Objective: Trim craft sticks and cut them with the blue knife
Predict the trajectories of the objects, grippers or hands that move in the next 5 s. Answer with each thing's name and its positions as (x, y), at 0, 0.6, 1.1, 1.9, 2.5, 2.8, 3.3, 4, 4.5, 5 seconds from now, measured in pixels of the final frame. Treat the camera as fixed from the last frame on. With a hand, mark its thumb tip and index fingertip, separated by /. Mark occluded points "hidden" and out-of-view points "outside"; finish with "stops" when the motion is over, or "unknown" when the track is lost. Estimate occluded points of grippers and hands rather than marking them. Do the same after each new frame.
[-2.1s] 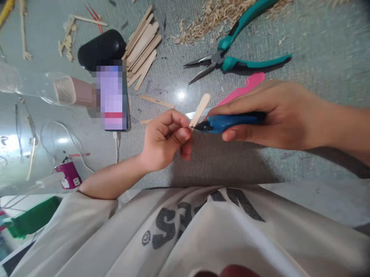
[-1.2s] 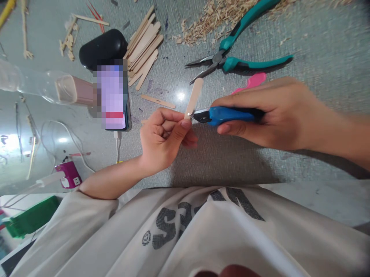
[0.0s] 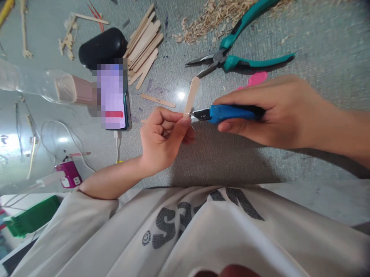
blue utility knife: (232, 114) (231, 115) (230, 112) (228, 100) (210, 113) (229, 99) stops
wide wooden craft stick: (190, 105) (191, 106) (188, 106) (212, 148) (222, 170) (229, 191) (200, 137) (175, 106) (176, 110) (189, 119)
narrow wooden craft stick: (158, 100) (158, 100) (158, 100) (158, 100) (158, 100) (158, 100) (151, 95) (194, 107) (198, 112) (192, 128)
left hand: (192, 114)/(179, 123) (194, 117)/(179, 126) (193, 112)/(177, 122) (211, 157)/(201, 155) (215, 175)/(209, 178) (217, 188)/(215, 193) (202, 156)/(192, 145) (184, 115)/(171, 115) (189, 120)/(171, 118) (198, 133)/(178, 133)
right hand: (217, 131)/(215, 124) (211, 128)/(213, 123) (219, 127)/(216, 120) (206, 109)/(221, 93) (194, 113)/(199, 106) (162, 103)/(168, 102) (170, 85)/(172, 85) (203, 107)/(217, 99) (207, 110)/(213, 108) (199, 126)/(210, 125)

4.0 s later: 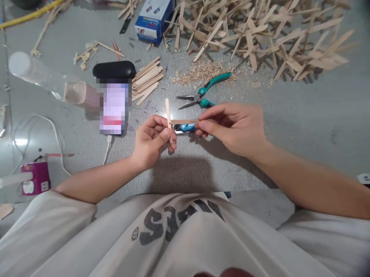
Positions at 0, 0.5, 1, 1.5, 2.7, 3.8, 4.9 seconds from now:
blue utility knife: (199, 126) (199, 126) (199, 126) (199, 126) (199, 126) (203, 111) (228, 91)
wide wooden craft stick: (169, 122) (170, 124) (178, 132) (182, 138) (169, 115) (159, 112) (159, 112)
narrow wooden craft stick: (185, 122) (185, 125) (181, 135) (174, 141) (167, 114) (159, 116) (159, 116)
narrow wooden craft stick: (146, 133) (146, 133) (146, 133) (146, 133) hidden (165, 138) (188, 170)
left hand: (177, 127)/(165, 128) (180, 130)/(165, 130) (184, 141)/(168, 142) (191, 147)/(173, 145) (162, 119)/(163, 121) (154, 138)/(156, 139) (180, 165)/(176, 170)
right hand: (188, 125)/(197, 122) (191, 128)/(195, 128) (185, 138)/(192, 139) (181, 144)/(187, 145) (207, 100)/(205, 95) (195, 115)/(197, 105) (231, 96)/(218, 104)

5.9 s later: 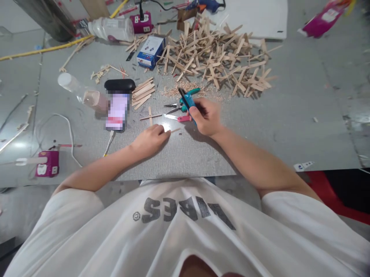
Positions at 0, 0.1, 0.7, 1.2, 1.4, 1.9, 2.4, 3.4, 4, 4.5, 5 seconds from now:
blue utility knife: (188, 102) (188, 102) (199, 113) (201, 136) (196, 135) (192, 136) (190, 137) (189, 141) (189, 142) (188, 141) (185, 139)
narrow wooden craft stick: (172, 131) (168, 125) (168, 137) (167, 140) stops
left hand: (163, 137)/(168, 136) (159, 131)/(164, 131) (163, 142)/(168, 134) (165, 152)/(171, 129) (168, 155)/(171, 128) (167, 152)/(170, 127) (167, 153)/(171, 128) (166, 150)/(173, 129) (170, 155)/(172, 128) (168, 156)/(173, 129) (167, 153)/(173, 128)
right hand: (188, 108)/(183, 109) (188, 108)/(184, 109) (188, 113)/(186, 96) (191, 143)/(182, 133) (184, 143)/(175, 135) (182, 145)/(169, 135) (183, 144)/(169, 136) (182, 145)/(167, 143) (181, 146)/(167, 145) (180, 147)/(168, 146) (178, 148)/(166, 139)

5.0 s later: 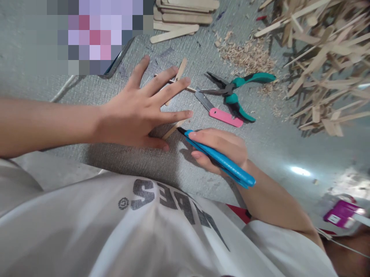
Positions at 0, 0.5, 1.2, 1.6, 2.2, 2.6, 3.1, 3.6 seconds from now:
left hand: (162, 144)/(195, 117) (163, 141)/(195, 116) (162, 141)/(194, 118) (162, 141)/(196, 118) (162, 141)/(194, 119) (163, 143)/(194, 118) (166, 144)/(190, 116) (168, 145)/(186, 113)
right hand: (191, 156)/(183, 136) (189, 149)/(182, 132) (190, 151)/(184, 129) (190, 149)/(182, 131) (192, 146)/(181, 136) (195, 145)/(184, 133) stops

